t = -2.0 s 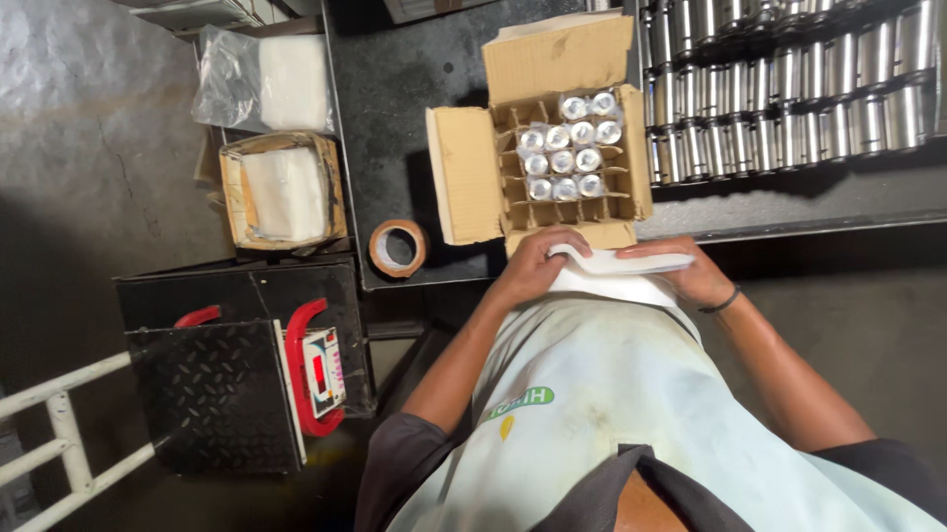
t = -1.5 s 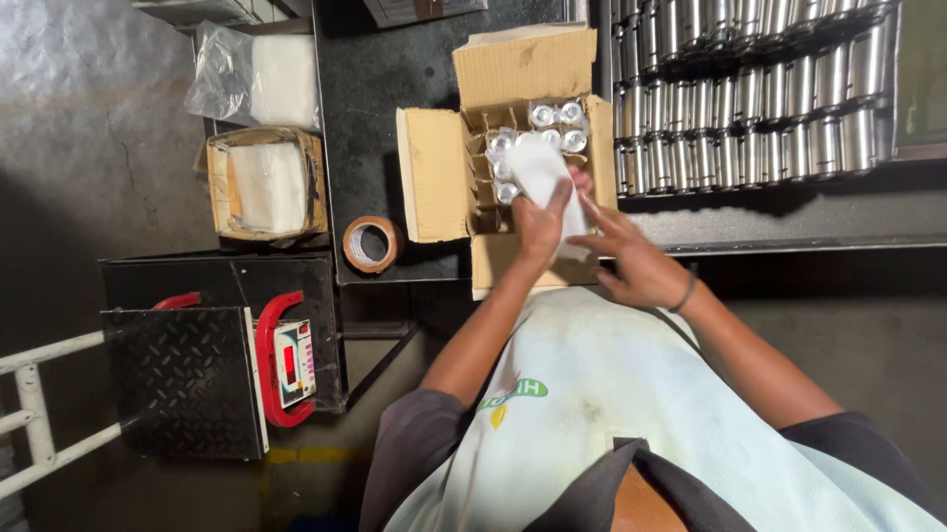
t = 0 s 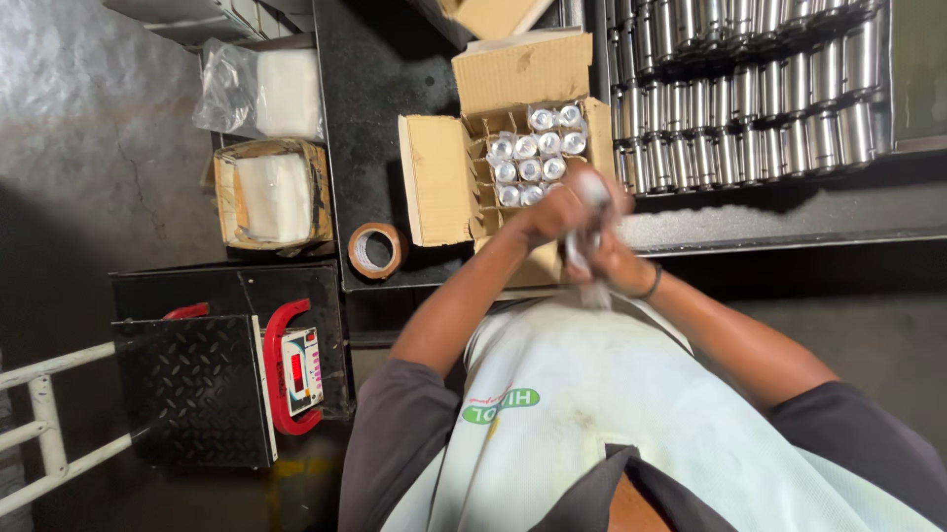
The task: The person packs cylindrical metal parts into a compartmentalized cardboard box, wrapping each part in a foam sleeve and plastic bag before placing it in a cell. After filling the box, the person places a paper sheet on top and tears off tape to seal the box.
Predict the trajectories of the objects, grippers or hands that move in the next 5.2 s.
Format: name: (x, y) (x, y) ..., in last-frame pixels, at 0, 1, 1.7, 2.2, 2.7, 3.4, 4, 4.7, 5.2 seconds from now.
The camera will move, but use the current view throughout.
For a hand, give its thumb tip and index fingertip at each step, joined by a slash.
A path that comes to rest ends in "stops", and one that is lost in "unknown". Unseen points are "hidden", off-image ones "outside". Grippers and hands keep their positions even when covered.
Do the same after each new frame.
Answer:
folded stack of white plastic bags: (592, 236) (646, 330) (585, 249) (540, 166) (506, 193) (510, 215) (419, 228) (473, 253) (535, 248)
left hand: (623, 206)/(621, 206) (635, 337)/(635, 336) (611, 236)/(620, 232) (564, 195)/(557, 171) (446, 151)/(446, 137) (425, 147)/(432, 142) (441, 204)/(422, 201) (500, 224)/(487, 225) (517, 210)/(524, 198)
right hand: (587, 223)/(581, 191) (587, 308)/(565, 283) (548, 257)/(536, 232) (551, 210)/(544, 222) (545, 228)/(546, 222) (553, 245)/(550, 238) (575, 272)/(590, 222) (594, 254)/(604, 230) (506, 212)/(503, 174)

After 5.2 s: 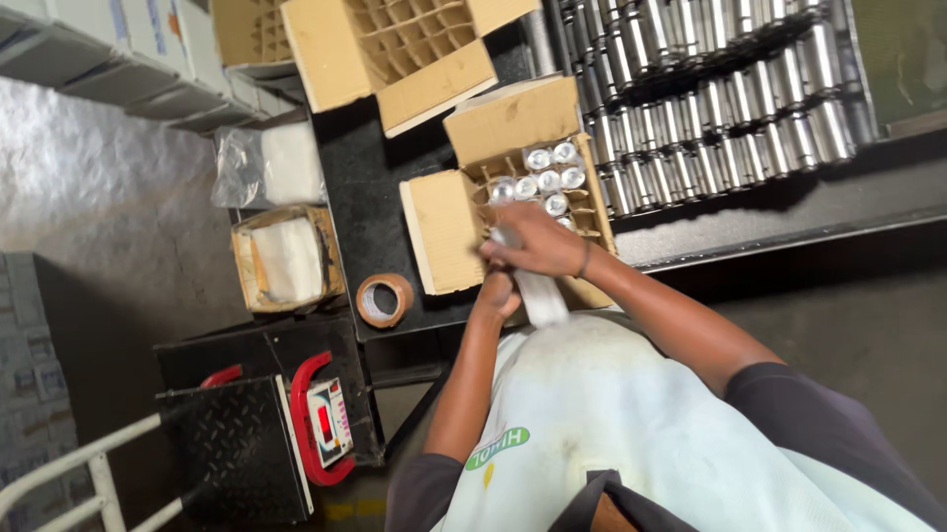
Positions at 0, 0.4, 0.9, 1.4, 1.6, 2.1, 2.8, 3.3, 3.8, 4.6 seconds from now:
folded stack of white plastic bags: (533, 281) (540, 270) (524, 243) (530, 236) (539, 235) (485, 294) (518, 252) (517, 232) (533, 239) (467, 299)
shiny metal cylinder: hidden hidden hidden (664, 136) (599, 233) (573, 256) hidden hidden hidden hidden
clear plastic bag: hidden (541, 207) (574, 236) (576, 220) (569, 211) (557, 245) hidden hidden hidden hidden
shiny metal cylinder: (833, 132) (833, 132) (833, 132) (833, 132) (833, 132) (833, 132) (833, 132) (830, 123) (565, 231) (531, 268)
clear plastic bag: hidden hidden hidden hidden hidden hidden (576, 242) (545, 220) (550, 208) (525, 262)
left hand: (513, 244)/(520, 230) (517, 230)/(528, 217) (552, 233)/(546, 222) (557, 219)/(546, 229) (563, 226)/(553, 223) (503, 255)/(491, 238) (541, 224)/(546, 225) (537, 227)/(525, 227) (549, 228)/(544, 219) (470, 258)/(473, 261)
right hand: (494, 254)/(489, 217) (557, 213)/(561, 218) (632, 218)/(644, 174) (668, 139)/(673, 155) (630, 226)/(624, 231) (563, 276)/(564, 241) (585, 222)/(594, 213) (790, 153)/(845, 126) (587, 251)/(585, 224) (526, 253)/(512, 252)

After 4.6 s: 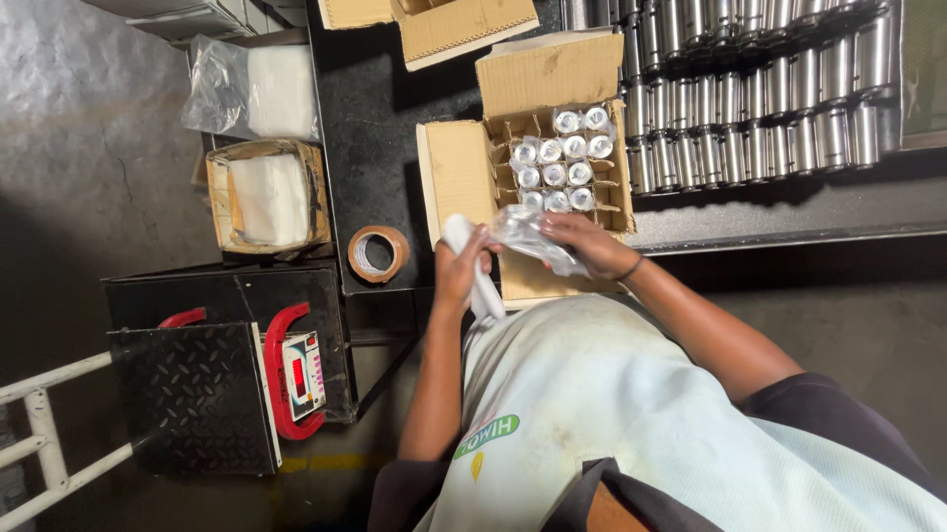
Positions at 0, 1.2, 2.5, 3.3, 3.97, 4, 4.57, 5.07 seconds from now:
folded stack of white plastic bags: (473, 269) (553, 226) (538, 235) (497, 253) (500, 251) (512, 245) (568, 224) (577, 200)
shiny metal cylinder: hidden hidden (604, 247) (545, 233) hidden hidden hidden hidden
clear plastic bag: hidden (617, 248) (594, 242) (545, 233) hidden hidden hidden hidden
left hand: (482, 227)/(484, 231) (582, 215)/(576, 212) (561, 210)/(559, 211) (501, 232)/(510, 226) (507, 221)/(512, 211) (511, 220)/(519, 207) (591, 221)/(589, 215) (594, 203)/(578, 201)
right hand: (542, 229)/(525, 226) (635, 214)/(645, 206) (606, 219)/(587, 219) (553, 246)/(557, 222) (551, 224)/(555, 216) (549, 233)/(553, 216) (626, 225)/(631, 185) (803, 146)/(827, 141)

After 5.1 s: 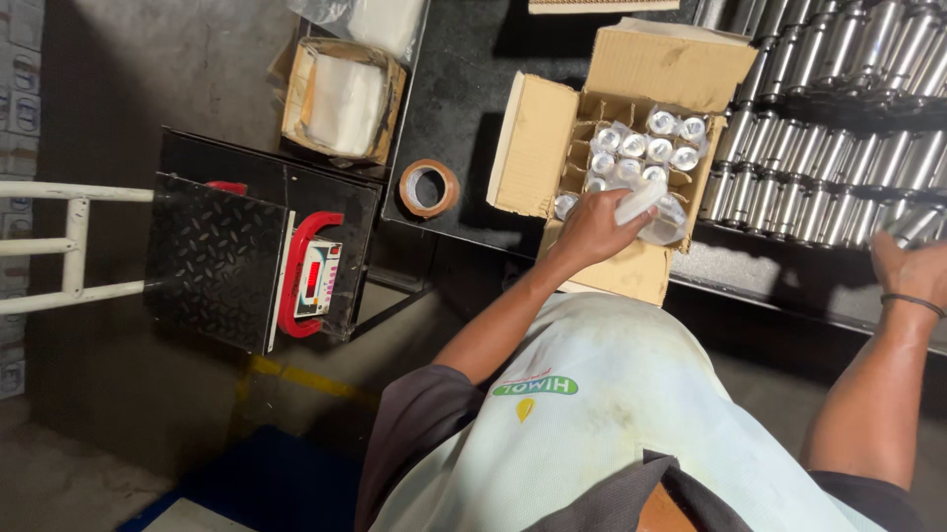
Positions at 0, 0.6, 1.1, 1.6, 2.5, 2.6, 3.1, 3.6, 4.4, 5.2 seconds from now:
folded stack of white plastic bags: (636, 205) (585, 218) (563, 239) (597, 222) (623, 206) (631, 218) (514, 239) (567, 234) (599, 188) (520, 235)
shiny metal cylinder: (914, 226) (642, 246) (635, 233) stops
clear plastic bag: (663, 220) (636, 237) stops
shiny metal cylinder: hidden hidden hidden hidden (687, 232) (668, 229) (568, 192) hidden hidden (571, 182)
clear plastic bag: hidden hidden hidden (667, 240) (661, 204) (654, 204) (568, 192) hidden hidden (571, 182)
shiny metal cylinder: hidden hidden hidden hidden hidden hidden hidden hidden (915, 178) (574, 160)
clear plastic bag: hidden hidden hidden hidden hidden hidden hidden (582, 183) (649, 190) (571, 158)
left hand: (652, 213)/(636, 207) (609, 195)/(617, 195) (573, 220)/(581, 213) (637, 206)/(636, 207) (644, 217)/(642, 200) (646, 227)/(651, 205) (523, 199)/(520, 208) (561, 202)/(571, 190) (624, 193)/(610, 188) (528, 188)/(524, 203)
right hand: (879, 233)/(905, 237) (649, 233)/(651, 211) (633, 265)/(656, 223) (688, 217)/(693, 221) (709, 250)/(700, 244) (678, 254)/(680, 229) (566, 201)/(559, 184) (594, 202)/(601, 200) (904, 171)/(921, 188) (569, 173)/(574, 150)

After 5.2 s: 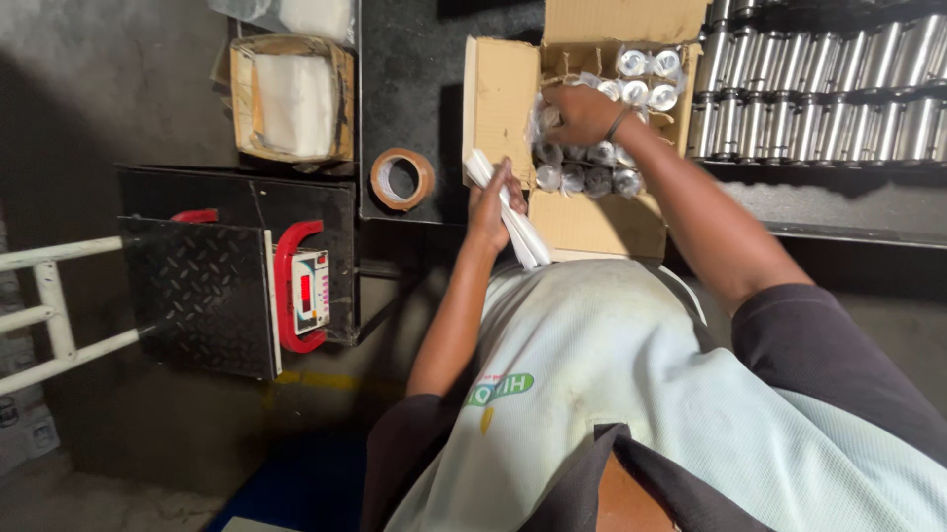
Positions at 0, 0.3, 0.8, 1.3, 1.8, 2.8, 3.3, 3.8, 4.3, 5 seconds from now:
folded stack of white plastic bags: (507, 208) (512, 211) (587, 143) (587, 150) (565, 172) (569, 191) (596, 133) (610, 149) (630, 179) (527, 206)
shiny metal cylinder: hidden hidden hidden (870, 79) (605, 149) (554, 104) stops
clear plastic bag: hidden hidden (623, 177) (625, 144) (599, 154) (554, 104) stops
shiny metal cylinder: hidden hidden hidden hidden hidden hidden hidden (844, 78) (658, 171) (558, 75)
clear plastic bag: hidden hidden hidden hidden hidden (613, 173) (642, 140) (665, 150) (619, 156) (558, 75)
left hand: (507, 157)/(506, 174) (529, 175)/(532, 165) (613, 152)/(610, 140) (611, 149)/(598, 149) (586, 141)/(587, 140) (570, 147)/(581, 140) (616, 149)/(603, 142) (636, 151)/(617, 152) (634, 175)/(635, 172) (538, 182)/(549, 173)
right hand: (547, 132)/(548, 107) (541, 129)/(545, 101) (640, 171)/(653, 151) (841, 73)/(862, 84) (613, 155)/(608, 140) (618, 142)/(619, 147) (736, 124)/(803, 80) (815, 71)/(845, 84) (639, 183)/(639, 158) (573, 105)/(594, 36)

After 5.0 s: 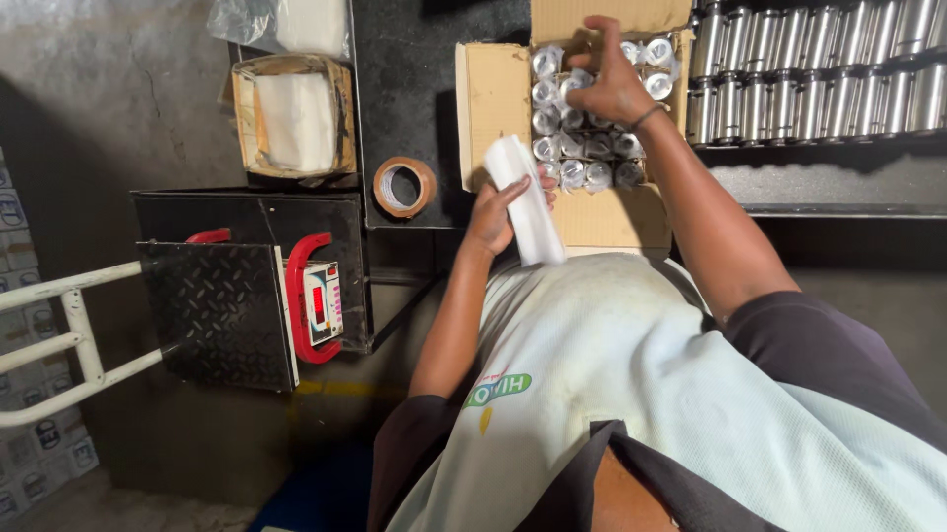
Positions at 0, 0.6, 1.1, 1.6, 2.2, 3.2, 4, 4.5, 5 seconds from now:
folded stack of white plastic bags: (525, 199) (609, 173) (594, 137) (543, 175) (533, 199) (597, 141) (536, 196) (513, 215) (533, 211)
shiny metal cylinder: hidden hidden hidden (608, 170) (574, 66) stops
clear plastic bag: hidden (647, 171) (584, 115) (594, 159) (574, 66) stops
clear plastic bag: hidden hidden hidden hidden hidden (624, 151) (589, 55) (594, 54) (597, 65)
left hand: (535, 174)/(546, 165) (635, 163)/(629, 149) (620, 137)/(603, 150) (555, 131)/(561, 139) (547, 173)/(550, 163) (623, 144)/(606, 155) (543, 146)/(545, 159) (513, 169)/(512, 181) (538, 185)/(546, 180)
right hand: (565, 95)/(581, 24) (644, 181)/(645, 143) unknown

